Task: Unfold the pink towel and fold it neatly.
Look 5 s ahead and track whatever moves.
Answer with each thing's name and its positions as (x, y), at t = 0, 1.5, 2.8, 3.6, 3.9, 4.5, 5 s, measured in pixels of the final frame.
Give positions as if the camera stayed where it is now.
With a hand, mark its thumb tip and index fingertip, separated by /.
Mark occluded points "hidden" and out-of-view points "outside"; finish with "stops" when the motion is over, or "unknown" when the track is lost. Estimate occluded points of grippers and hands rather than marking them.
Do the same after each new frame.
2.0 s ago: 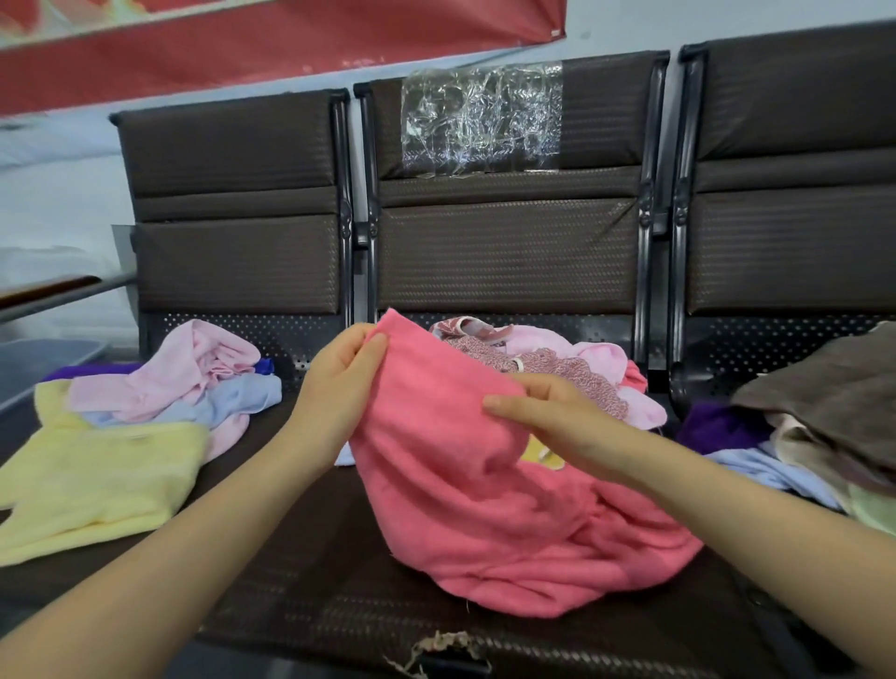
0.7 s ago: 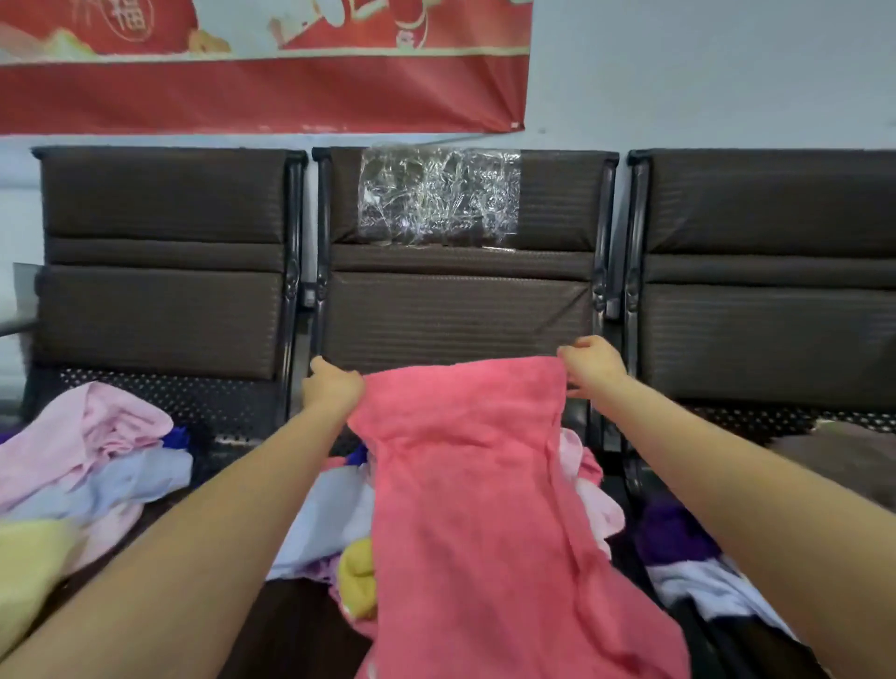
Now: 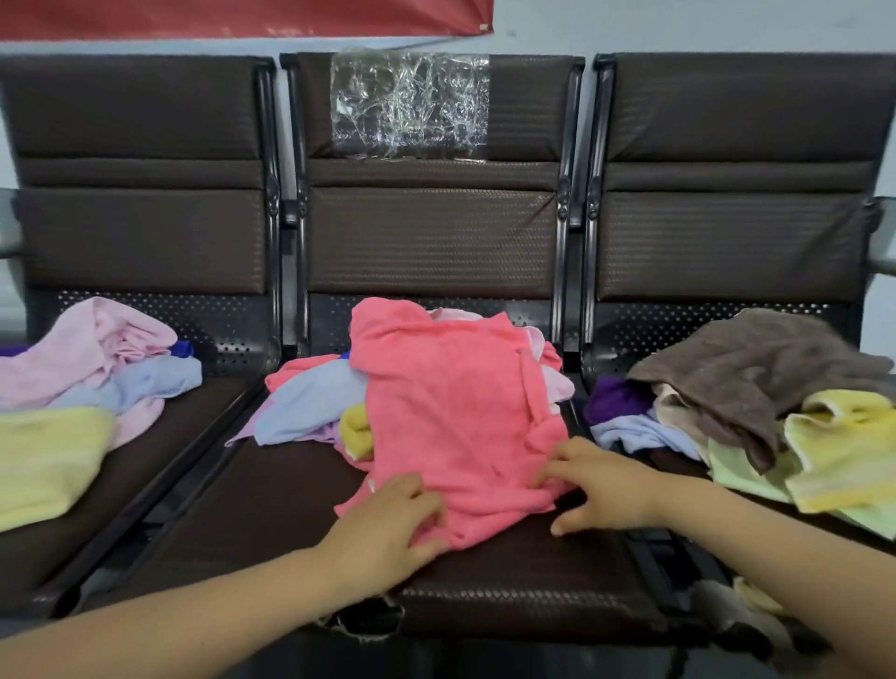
pink towel: (451, 420) (476, 389) (467, 398) (456, 507) (449, 472) stops
left hand: (455, 544)/(440, 520) (455, 390)/(422, 414) (383, 362)/(386, 373) (339, 396)/(349, 394) (355, 366)/(355, 375) (373, 402)/(359, 409) (365, 397)/(348, 407)
right hand: (551, 525)/(531, 484) (542, 332)/(526, 343) (533, 387)/(532, 384) (554, 399)/(546, 406) (540, 356)/(556, 365) (530, 399)/(540, 401) (520, 393)/(529, 398)

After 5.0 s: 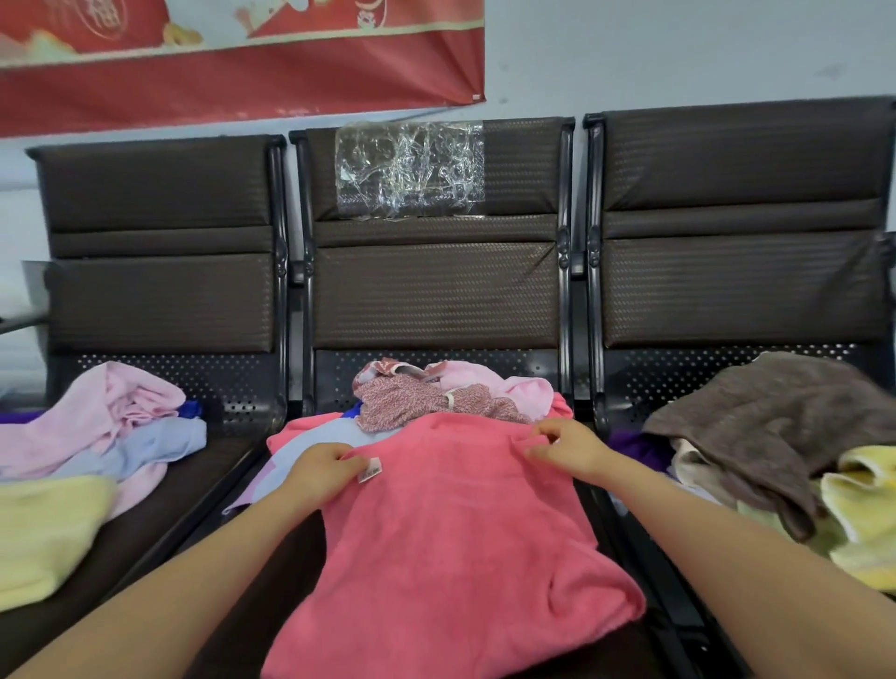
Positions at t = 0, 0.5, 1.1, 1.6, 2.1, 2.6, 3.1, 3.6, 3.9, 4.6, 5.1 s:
pink towel: (455, 546) (437, 487) (412, 310) (442, 556) (440, 536) (436, 549) (434, 538) (439, 534) (438, 511) (443, 553) (450, 582)
left hand: (363, 459)/(344, 471) (317, 363)/(312, 384) (176, 81)/(190, 78) (315, 393)/(309, 407) (331, 404)/(322, 386) (504, 505)/(514, 509) (518, 674)/(507, 645) (501, 625)/(495, 624) (505, 604)/(487, 589) (335, 591)/(313, 614) (334, 514)/(321, 526)
right hand: (526, 451)/(535, 456) (564, 332)/(562, 342) (619, 112)/(606, 112) (583, 407)/(571, 405) (517, 404)/(526, 390) (553, 538)/(593, 550) (589, 566)/(590, 572) (618, 586)/(608, 536) (553, 615)/(562, 603) (548, 580)/(585, 601) (562, 519)/(572, 527)

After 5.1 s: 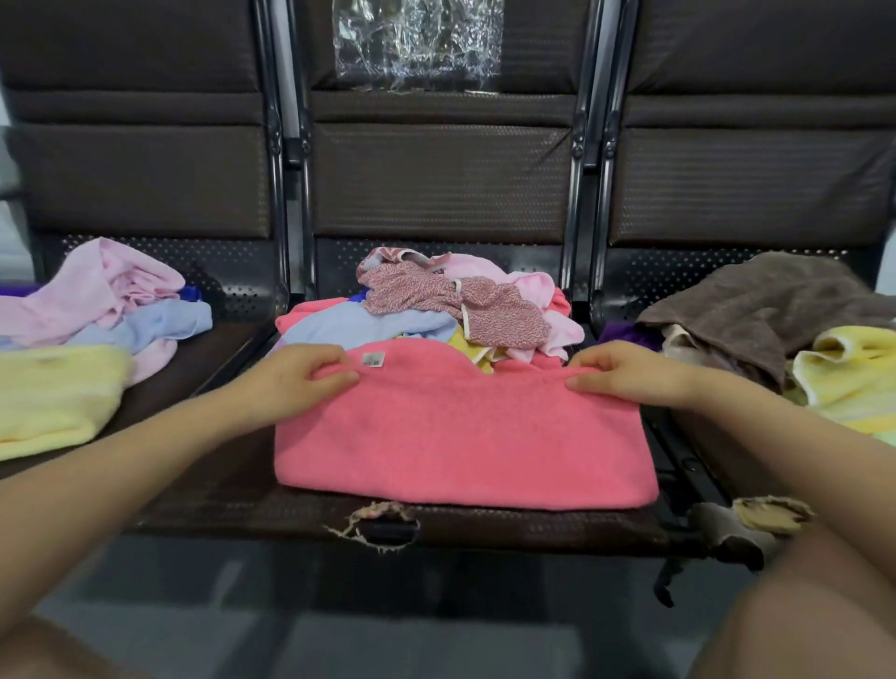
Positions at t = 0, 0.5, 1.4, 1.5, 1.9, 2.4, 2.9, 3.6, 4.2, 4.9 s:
pink towel: (462, 431) (461, 415) (455, 409) (457, 409) (482, 439) (438, 431) (420, 452) (398, 446) (411, 456) (175, 345)
left hand: (357, 372)/(345, 384) (372, 341)/(369, 340) (379, 365)/(358, 369) (373, 371)/(357, 375) (365, 435)/(374, 435) (324, 409)/(334, 415) (348, 389)/(351, 418) (333, 401)/(342, 412) (377, 419)/(385, 430) (126, 309)/(126, 320)
right hand: (564, 383)/(571, 392) (561, 389)/(572, 378) (533, 390)/(540, 399) (543, 379)/(550, 389) (589, 371)/(593, 384) (460, 339)/(470, 345) (406, 333)/(391, 341) (432, 429)/(455, 372) (424, 431)/(435, 428) (209, 325)/(207, 320)

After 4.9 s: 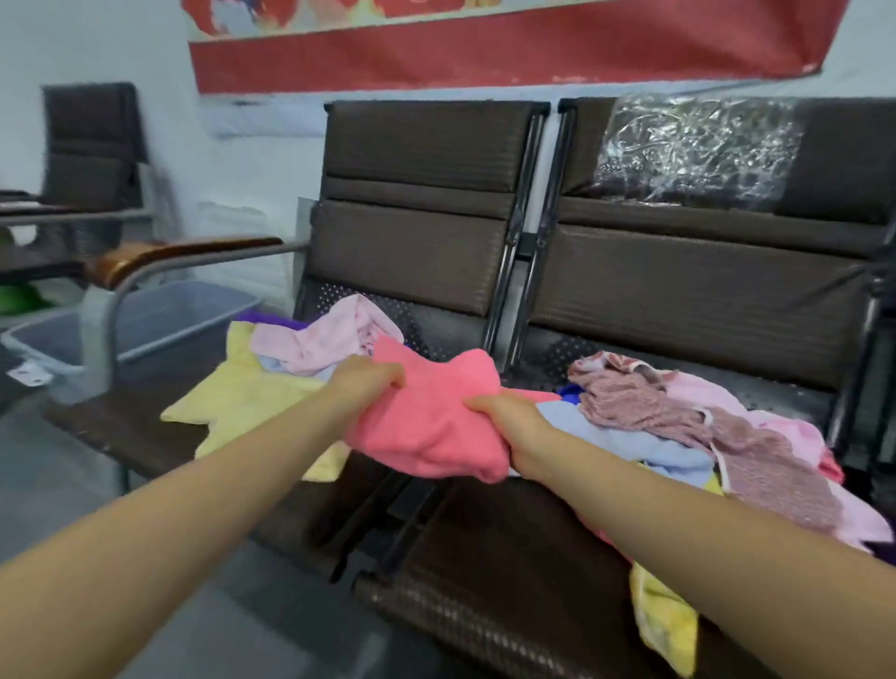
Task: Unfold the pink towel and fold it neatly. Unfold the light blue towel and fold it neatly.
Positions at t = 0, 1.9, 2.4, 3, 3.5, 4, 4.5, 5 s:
pink towel: (427, 413) (413, 401) stops
light blue towel: (325, 372) (379, 290) (433, 214) (599, 296) (713, 471) (656, 528) (650, 541) (639, 515)
left hand: (398, 371)/(390, 378) (282, 350)/(276, 360) (392, 169)/(407, 181) (630, 130)/(641, 142) (713, 385)/(738, 402) (668, 473)/(677, 489) (713, 478)/(702, 488) (611, 406)/(634, 407)
right hand: (461, 402)/(459, 396) (420, 222)/(408, 212) unknown

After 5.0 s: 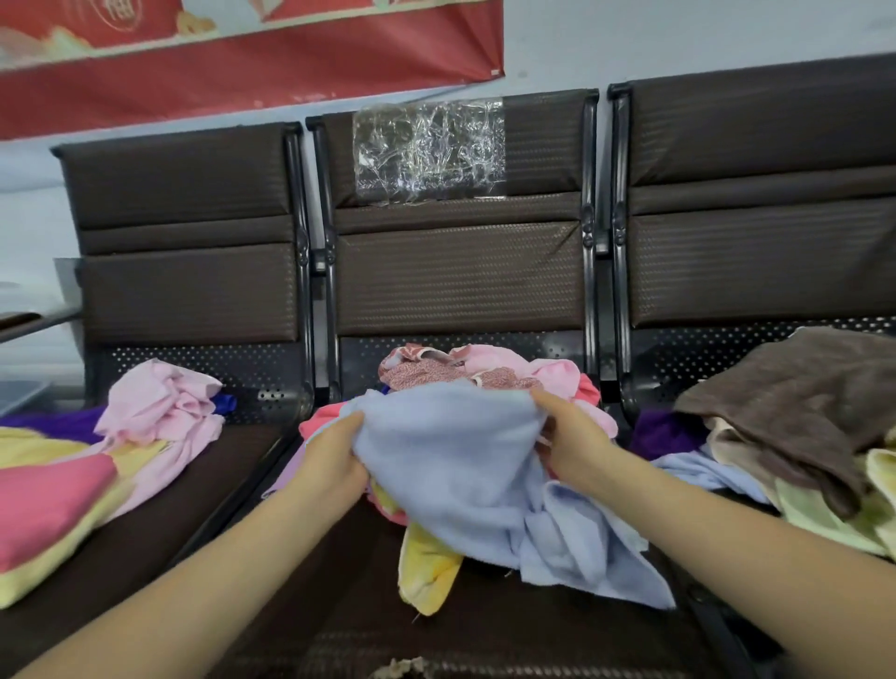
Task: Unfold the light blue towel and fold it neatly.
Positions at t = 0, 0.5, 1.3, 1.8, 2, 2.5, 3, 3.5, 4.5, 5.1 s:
light blue towel: (476, 483) (487, 554) (495, 535) (483, 543) (480, 550) (489, 494) (488, 483) (475, 481) (490, 459) (467, 476)
left hand: (368, 410)/(387, 405) (400, 565)/(402, 570) (411, 436)/(421, 447) (385, 418)/(403, 420) (413, 410)/(416, 431) (309, 357)/(327, 360) (338, 342)/(352, 357) (384, 356)/(384, 367) (391, 428)/(413, 433) (387, 453)/(371, 469)
right hand: (526, 390)/(512, 397) (511, 506)/(535, 521) (513, 414)/(507, 398) (495, 474)/(501, 399) (470, 478)/(469, 469) (544, 404)/(568, 414) (558, 346)/(564, 355) (510, 366)/(521, 349) (540, 393)/(549, 416) (517, 525)/(564, 519)

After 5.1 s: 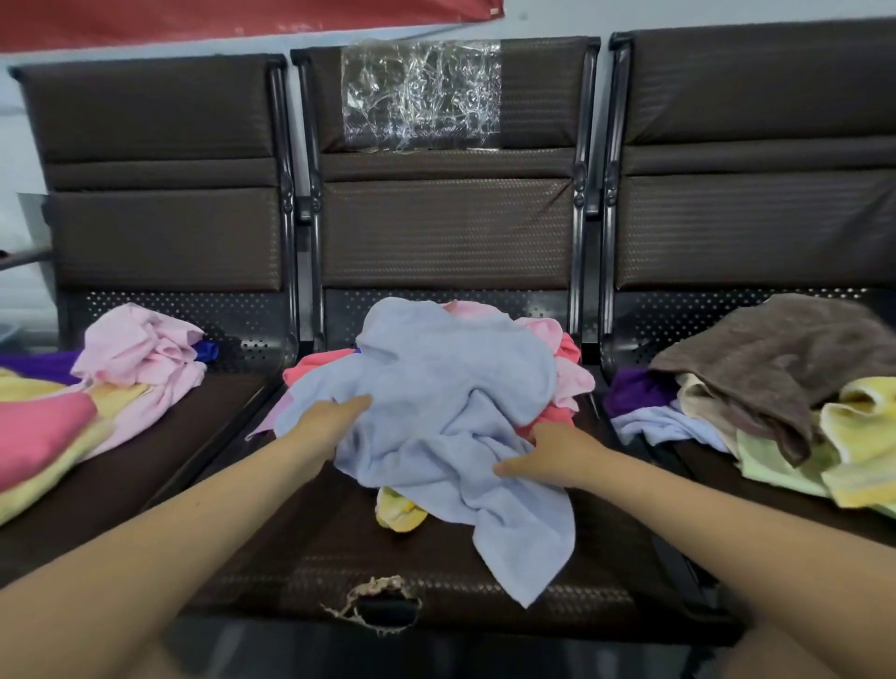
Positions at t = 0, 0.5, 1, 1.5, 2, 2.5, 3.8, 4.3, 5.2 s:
light blue towel: (448, 420) (445, 410) (464, 414) (462, 398) (460, 411) (450, 394) (452, 397) (462, 401) (459, 402)
left hand: (371, 396)/(354, 413) (378, 432)/(360, 460) (441, 467)/(418, 477) (343, 357)/(341, 372) (392, 416)/(393, 411) (444, 480)/(438, 461) (457, 418)/(451, 426) (415, 361)/(413, 379) (389, 375)/(385, 394)
right hand: (493, 464)/(537, 459) (519, 364)/(497, 365) (565, 410)/(560, 394) (571, 383)/(555, 378) (562, 407)/(558, 402) (521, 458)/(523, 459) (506, 405)/(510, 411) (537, 405)/(537, 402) (536, 380)/(538, 389)

